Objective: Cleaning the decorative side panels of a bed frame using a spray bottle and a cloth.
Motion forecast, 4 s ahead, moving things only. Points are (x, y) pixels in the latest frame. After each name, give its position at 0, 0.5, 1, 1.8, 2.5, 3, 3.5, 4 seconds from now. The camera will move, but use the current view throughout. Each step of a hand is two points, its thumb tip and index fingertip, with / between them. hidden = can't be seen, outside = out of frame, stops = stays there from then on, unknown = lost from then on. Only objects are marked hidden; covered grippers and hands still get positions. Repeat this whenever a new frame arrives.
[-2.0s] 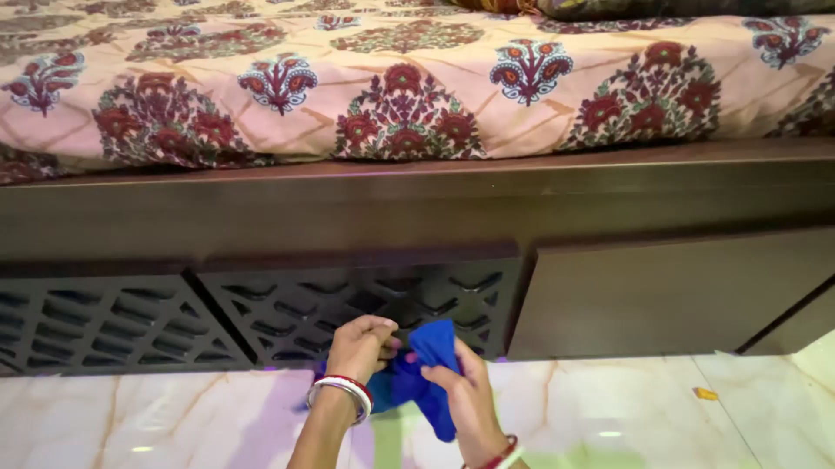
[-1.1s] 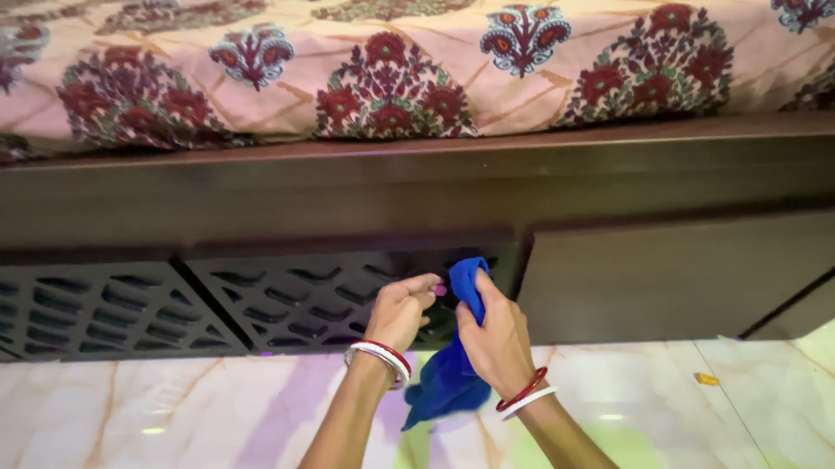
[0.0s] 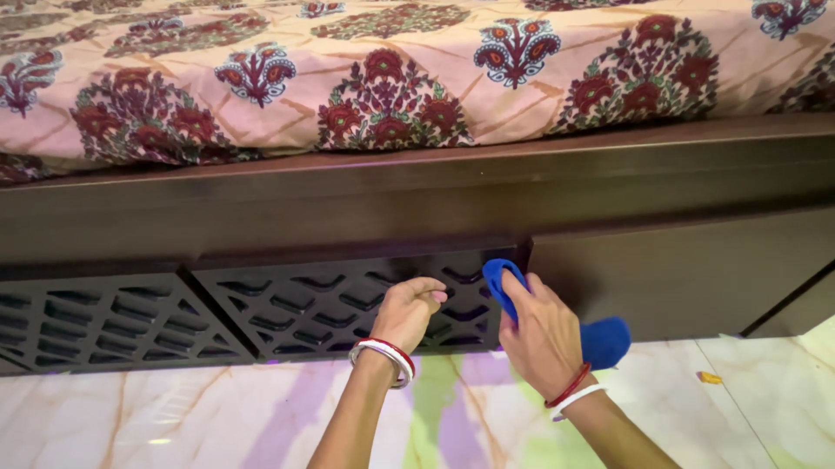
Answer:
blue cleaning cloth: (555, 319) (414, 366) (184, 389) (96, 242) (165, 275) (65, 222) outside outside
left hand: (437, 301)/(445, 290) (394, 322)/(416, 306) (154, 372)/(172, 353) unknown
right hand: (510, 313)/(499, 274) (406, 320)/(391, 298) (226, 346)/(248, 280) (90, 283)/(9, 255) (157, 350)/(80, 294) (50, 279)/outside outside outside

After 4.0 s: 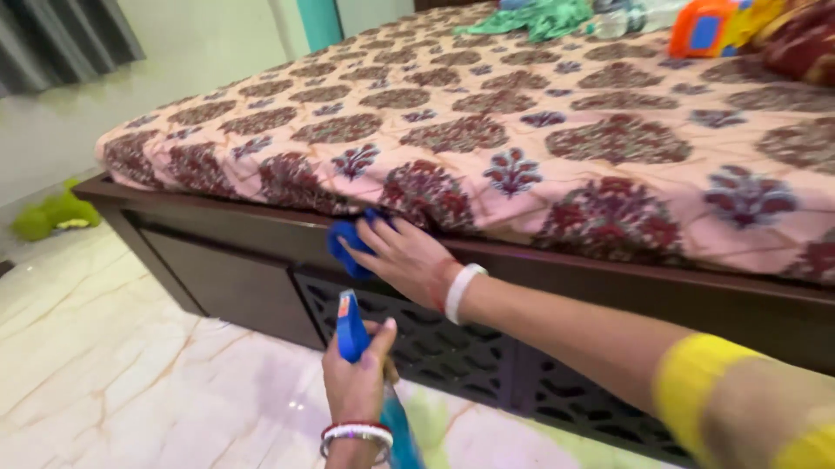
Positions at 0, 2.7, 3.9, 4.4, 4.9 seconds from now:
blue cleaning cloth: (359, 242) (374, 295) (297, 267) (482, 314) (378, 286)
spray bottle with blue nozzle: (373, 384) hidden outside stops
left hand: (385, 324)/(376, 335) (328, 422)/(324, 410) (297, 249)/(272, 252) (509, 303)/(459, 297) (397, 288)/(370, 273)
right hand: (382, 268)/(343, 239) (398, 307)/(374, 289) (396, 232)/(375, 199) (409, 234)/(387, 201) (408, 251)/(382, 219)

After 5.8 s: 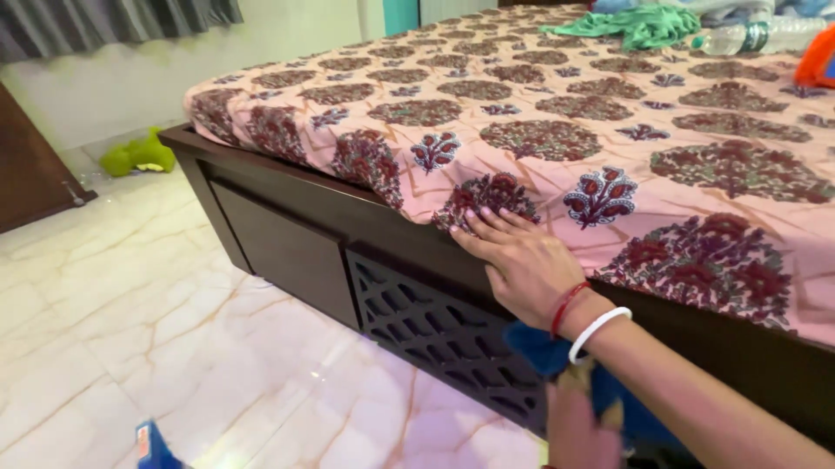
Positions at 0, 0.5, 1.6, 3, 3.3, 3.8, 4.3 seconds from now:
blue cleaning cloth: (587, 378) (414, 311) (375, 345) (498, 445) (454, 420) (437, 420) (438, 428)
spray bottle with blue nozzle: (159, 453) (159, 453) (159, 453) (159, 453) (159, 453) (159, 453) (140, 449)
left hand: (618, 406)/(583, 355) (442, 317)/(411, 308) (364, 330)/(348, 308) (485, 422)/(506, 420) (429, 377)/(460, 377) (434, 377)/(441, 377) (151, 442)/(121, 426)
right hand: (490, 261)/(457, 226) (444, 242)/(457, 223) (441, 229)/(461, 226) (450, 247)/(457, 226) (498, 315)/(476, 271) (423, 422)/(449, 349) (436, 398)/(427, 398)

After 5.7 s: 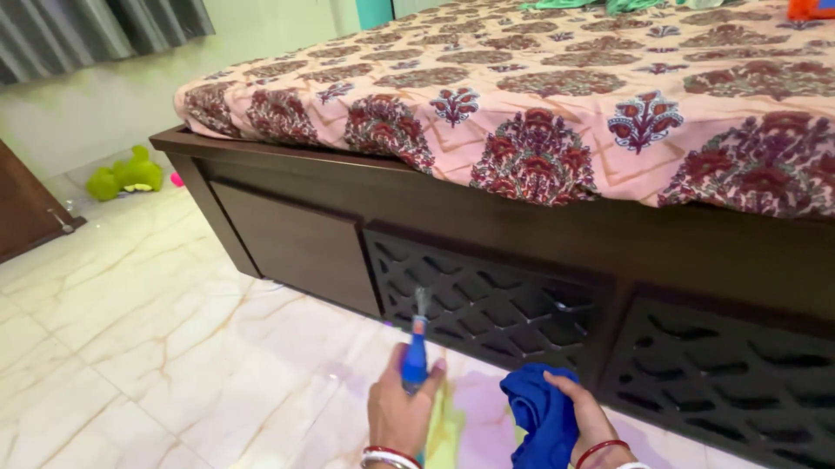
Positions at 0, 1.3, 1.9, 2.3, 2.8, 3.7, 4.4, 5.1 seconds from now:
blue cleaning cloth: (541, 417) (540, 435) (543, 414) (550, 411) (560, 398) (538, 385) (448, 290) (450, 274)
spray bottle with blue nozzle: (415, 391) (455, 460) (474, 457) outside (411, 454) (281, 374) stops
left hand: (440, 362)/(417, 360) (481, 395)/(455, 393) (483, 371)/(456, 376) (536, 411)/(516, 394) (402, 388)/(360, 388) (443, 385)/(424, 383) (461, 285)/(437, 287) (467, 281)/(443, 266)
right hand: (547, 373)/(530, 379) (545, 383)/(531, 387) (552, 364)/(549, 362) (558, 365)/(553, 360) (572, 355)/(571, 353) (537, 345)/(542, 332) (620, 296)/(640, 240) (665, 305)/(663, 263)

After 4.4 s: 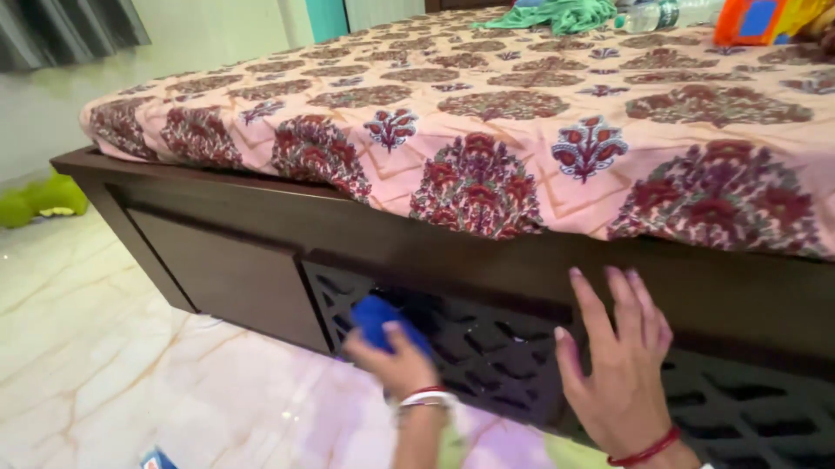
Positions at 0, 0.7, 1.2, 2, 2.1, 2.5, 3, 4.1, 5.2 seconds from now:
blue cleaning cloth: (386, 328) (386, 312) (490, 316) (298, 282) (334, 303) (327, 294) (363, 324) (417, 335) (423, 353)
left hand: (400, 322)/(376, 325) (405, 319)/(379, 303) (527, 357)/(509, 297) (320, 308)/(289, 271) (347, 330)/(317, 294) (340, 314)/(313, 284) (349, 317)/(346, 296) (402, 319)/(402, 309) (399, 324)/(406, 319)
right hand: (558, 338)/(574, 279) (605, 346)/(599, 301) (588, 301)/(602, 257) (468, 277)/(455, 233) (465, 277)/(455, 231) (467, 276)/(452, 230) (466, 276)/(452, 229) (470, 283)/(460, 234) (475, 286)/(463, 241)

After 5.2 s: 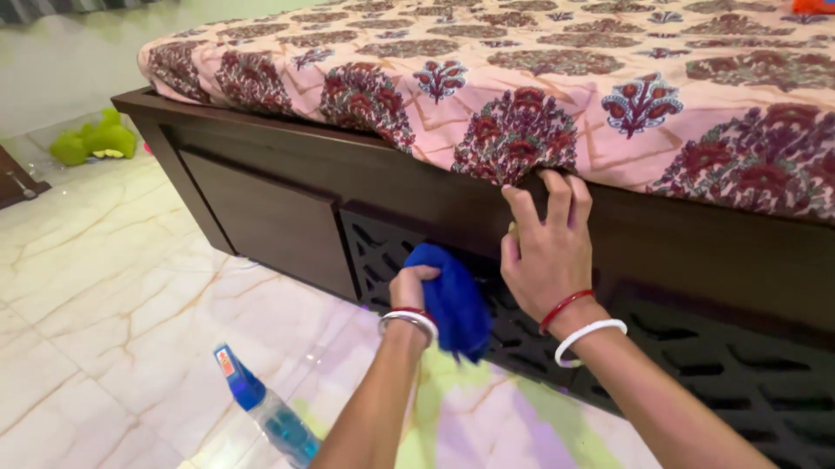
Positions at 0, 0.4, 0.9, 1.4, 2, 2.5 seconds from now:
blue cleaning cloth: (450, 300) (449, 289) (406, 257) (444, 288) (453, 286) (502, 330)
left hand: (430, 271)/(435, 267) (432, 271)/(435, 263) (417, 282)/(403, 247) (425, 260)/(433, 257) (462, 312)/(461, 265) (480, 292)/(469, 274)
right hand: (514, 232)/(508, 186) (518, 234)/(507, 185) (516, 234)/(506, 187) (511, 224)/(510, 177) (522, 239)/(511, 203) (526, 240)/(509, 205)

